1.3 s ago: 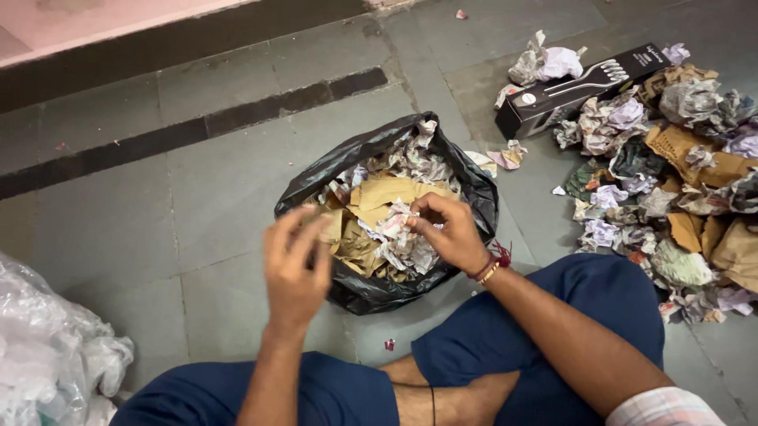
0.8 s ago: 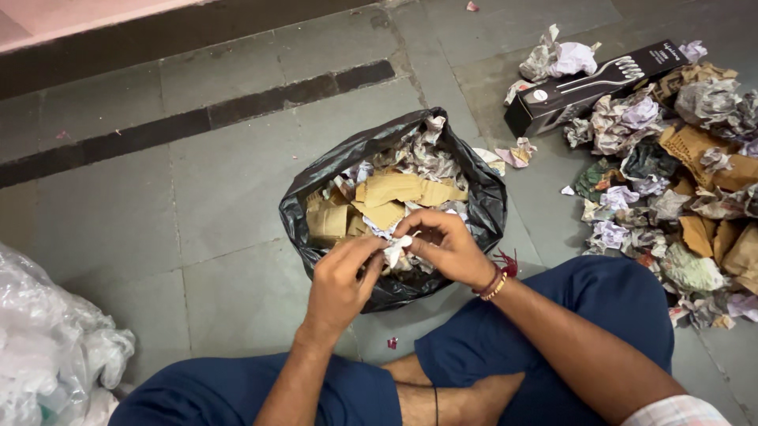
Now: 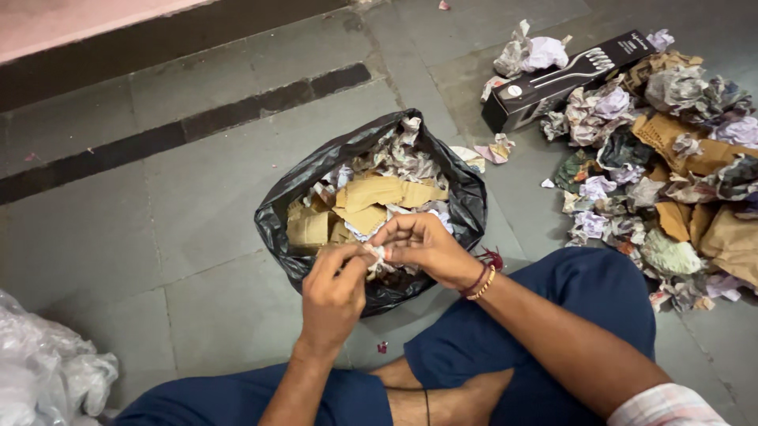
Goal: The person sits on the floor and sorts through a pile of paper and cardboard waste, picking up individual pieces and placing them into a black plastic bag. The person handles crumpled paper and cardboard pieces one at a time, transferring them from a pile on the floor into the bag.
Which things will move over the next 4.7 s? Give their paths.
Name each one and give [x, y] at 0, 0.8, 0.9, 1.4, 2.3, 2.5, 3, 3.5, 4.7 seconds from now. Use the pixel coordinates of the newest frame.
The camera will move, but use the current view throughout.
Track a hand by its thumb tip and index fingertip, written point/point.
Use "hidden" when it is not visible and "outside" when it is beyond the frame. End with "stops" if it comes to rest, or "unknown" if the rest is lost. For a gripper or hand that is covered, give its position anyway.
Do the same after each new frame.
small crumpled printed paper: [374, 253] [366, 229] [352, 228] stops
off-white paper scrap: [468, 156] [468, 156] [468, 156] [468, 156] [464, 156] [485, 124] [441, 159] [411, 183] [352, 184]
left hand: [361, 262]/[370, 254] [301, 239]/[296, 222] [293, 242]/[286, 217] [270, 255]/[266, 205] [266, 257]/[261, 208] stops
right hand: [383, 258]/[374, 241] [384, 238]/[370, 224] [386, 238]/[362, 221] [507, 143]/[511, 124] [470, 160]/[470, 155] [491, 137]/[493, 106] [464, 159]/[443, 149] [417, 186]/[415, 170] [426, 194]/[405, 181]

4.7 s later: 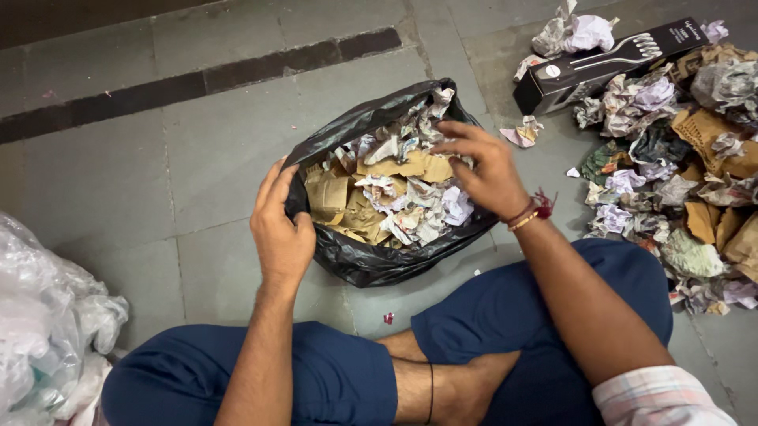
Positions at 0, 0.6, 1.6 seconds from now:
pinkish crumpled paper scrap: [522, 131] [522, 131] [533, 100]
right hand: [454, 162]/[434, 147] [526, 143]/[529, 117] [521, 119]/[533, 112]

